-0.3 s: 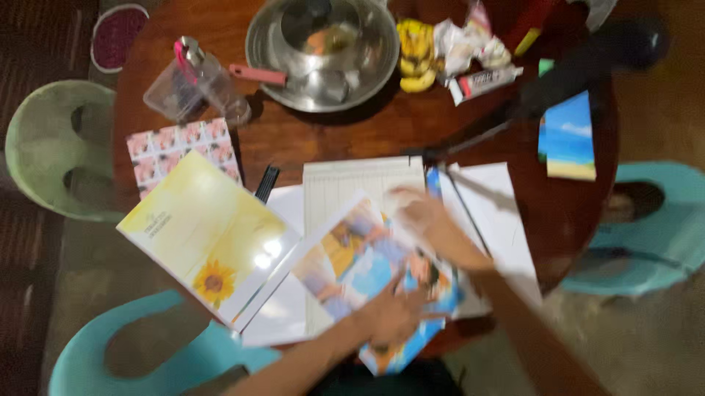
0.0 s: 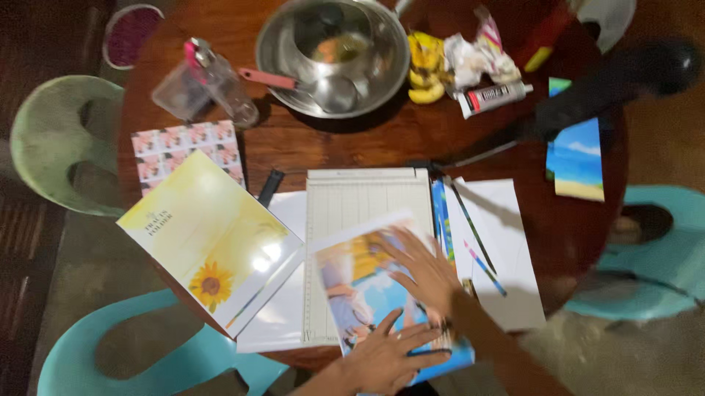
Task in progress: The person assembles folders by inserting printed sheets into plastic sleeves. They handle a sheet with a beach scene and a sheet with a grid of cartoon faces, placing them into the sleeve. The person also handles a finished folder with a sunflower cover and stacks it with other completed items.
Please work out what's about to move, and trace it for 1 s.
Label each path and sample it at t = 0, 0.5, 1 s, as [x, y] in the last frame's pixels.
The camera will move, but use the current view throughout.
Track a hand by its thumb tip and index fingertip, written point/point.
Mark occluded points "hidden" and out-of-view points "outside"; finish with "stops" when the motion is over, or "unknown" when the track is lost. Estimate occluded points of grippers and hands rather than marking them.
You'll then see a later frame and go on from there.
printed sheet with two girls and blue sky: [391, 299] [409, 284] [388, 237]
left hand: [408, 372]/[442, 355] [363, 304]/[361, 264] [327, 220]/[312, 201]
right hand: [394, 278]/[385, 248] [431, 296]/[463, 283] [443, 225]/[452, 214]

